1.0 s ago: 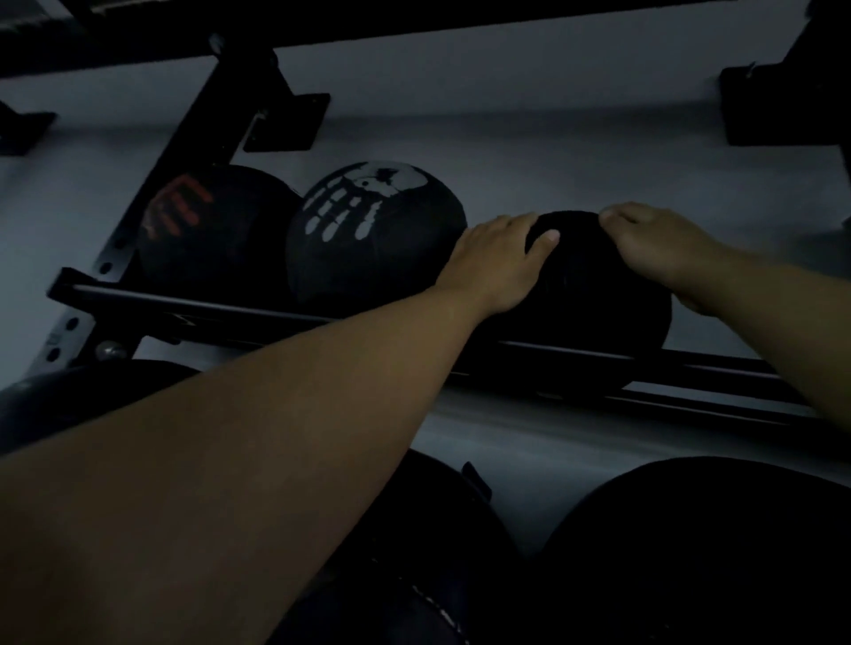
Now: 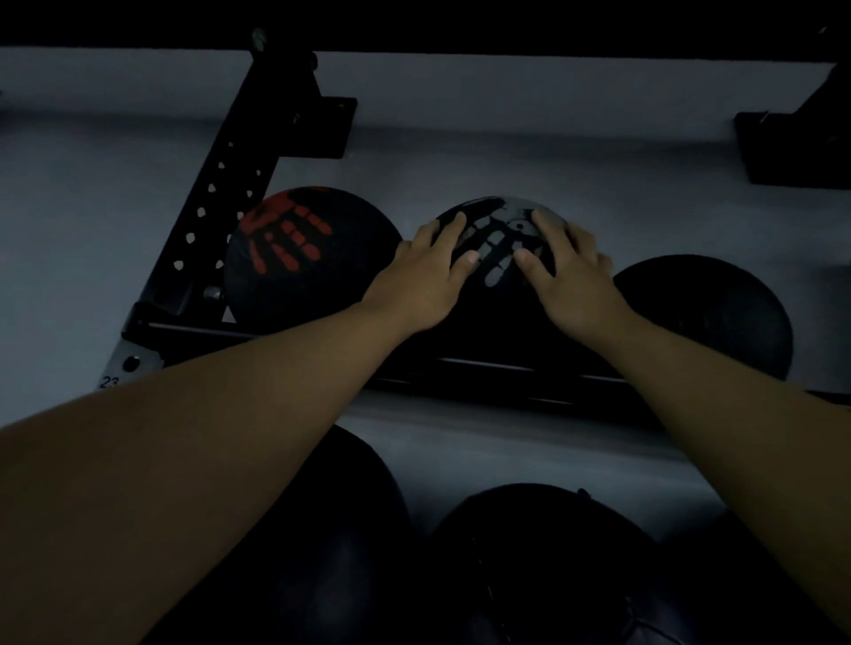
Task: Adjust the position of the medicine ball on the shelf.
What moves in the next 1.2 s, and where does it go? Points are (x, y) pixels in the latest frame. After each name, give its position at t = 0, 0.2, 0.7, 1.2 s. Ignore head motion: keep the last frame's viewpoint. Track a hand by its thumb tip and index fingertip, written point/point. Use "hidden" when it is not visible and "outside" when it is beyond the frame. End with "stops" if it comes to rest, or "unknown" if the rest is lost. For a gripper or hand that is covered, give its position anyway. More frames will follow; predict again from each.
left hand: (473, 253)/(458, 215) (447, 259)/(445, 220) (279, 247)/(282, 203) (272, 249)/(279, 204)
right hand: (518, 249)/(535, 213) (511, 249)/(528, 214) (308, 234)/(335, 199) (283, 252)/(307, 206)

